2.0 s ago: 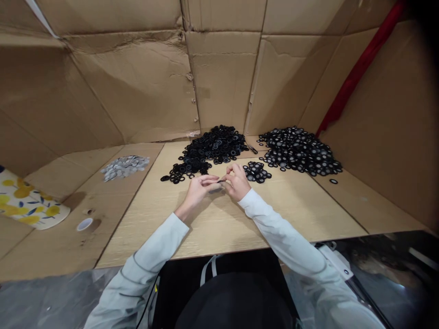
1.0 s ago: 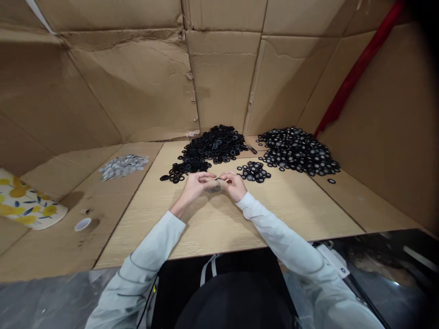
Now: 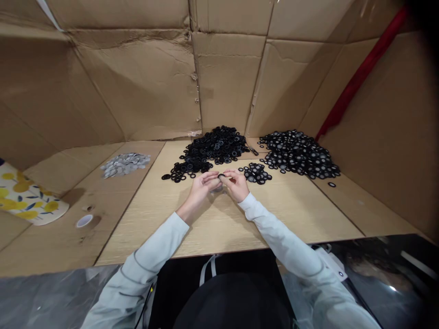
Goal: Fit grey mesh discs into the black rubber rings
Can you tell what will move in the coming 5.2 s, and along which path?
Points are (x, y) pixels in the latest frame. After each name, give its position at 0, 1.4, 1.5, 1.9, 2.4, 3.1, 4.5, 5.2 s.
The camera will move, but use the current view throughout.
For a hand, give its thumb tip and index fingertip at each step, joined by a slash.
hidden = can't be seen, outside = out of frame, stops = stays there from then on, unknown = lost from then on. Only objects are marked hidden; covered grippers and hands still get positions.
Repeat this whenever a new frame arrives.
black rubber ring: (221, 176) (221, 177) (222, 177) (219, 178) (218, 180) (219, 180) (222, 182) (244, 173)
left hand: (223, 181)/(218, 173) (222, 180)/(219, 174) (222, 180)/(220, 175) (219, 178)/(216, 175) (221, 182)/(217, 177) (217, 180)/(220, 176) (217, 184)/(220, 181) (194, 177)/(197, 177)
right hand: (220, 176)/(220, 179) (220, 177)/(220, 179) (221, 178)/(220, 179) (220, 178)/(220, 180) (220, 179)/(220, 181) (218, 180)/(219, 180) (220, 182)/(217, 183) (242, 176)/(240, 173)

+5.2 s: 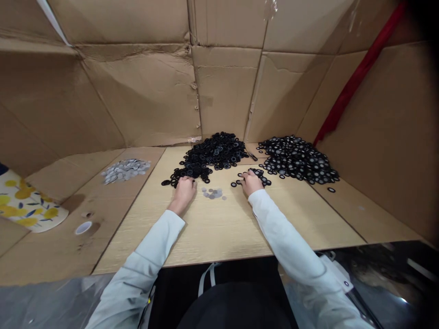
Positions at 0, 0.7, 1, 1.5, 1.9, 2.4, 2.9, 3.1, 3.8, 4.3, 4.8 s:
black rubber ring: hidden (195, 180) (196, 181) (219, 187) (220, 187) stops
left hand: (194, 183)/(197, 183) (193, 184)/(199, 182) (194, 184)/(200, 179) (219, 188)/(221, 185) (222, 191)/(223, 183) (224, 192)/(224, 184) (222, 189)/(221, 184) (222, 190)/(222, 185) (226, 192)/(223, 185) (224, 188)/(215, 185) (222, 190)/(219, 185)
right hand: (242, 181)/(240, 178) (224, 199)/(222, 196) (225, 199)/(221, 193) (220, 190)/(221, 188) (220, 188)/(222, 186) (221, 189)/(223, 190) (220, 191)/(222, 189) (219, 191)/(223, 191) (221, 187)/(221, 189) (222, 186)/(225, 189) (220, 190)/(220, 190)

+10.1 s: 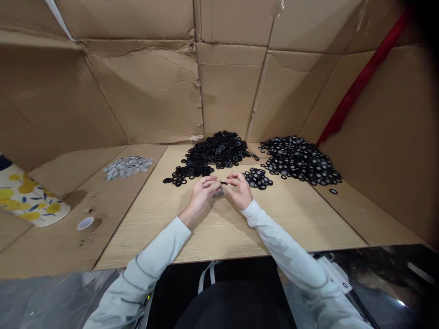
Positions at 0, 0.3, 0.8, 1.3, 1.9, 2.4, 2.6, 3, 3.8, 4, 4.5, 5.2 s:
black rubber ring: (224, 184) (223, 183) (222, 185) (224, 186) (244, 180) hidden hidden hidden hidden hidden hidden hidden
black rubber ring: hidden hidden hidden hidden hidden hidden hidden (190, 178) (222, 184) (222, 185) (221, 185) (224, 186)
left hand: (220, 183)/(216, 179) (219, 185)/(221, 184) (218, 185)/(222, 183) (221, 187)/(223, 184) (181, 179)/(186, 178) (192, 178)/(192, 176) (193, 178)/(193, 177) (193, 181)/(195, 181) (226, 192)/(224, 184) (225, 191)/(221, 181) (225, 189)/(223, 184) (227, 192)/(227, 184)
right hand: (222, 184)/(222, 185) (222, 184)/(222, 184) (222, 185)/(221, 185) (225, 189)/(219, 187) (244, 181)/(242, 179) (224, 187)/(221, 185) (222, 189)/(219, 187) (223, 190)/(221, 189) (223, 184)/(225, 182) (222, 184)/(224, 183) (222, 186)/(224, 183) (224, 188)/(224, 189)

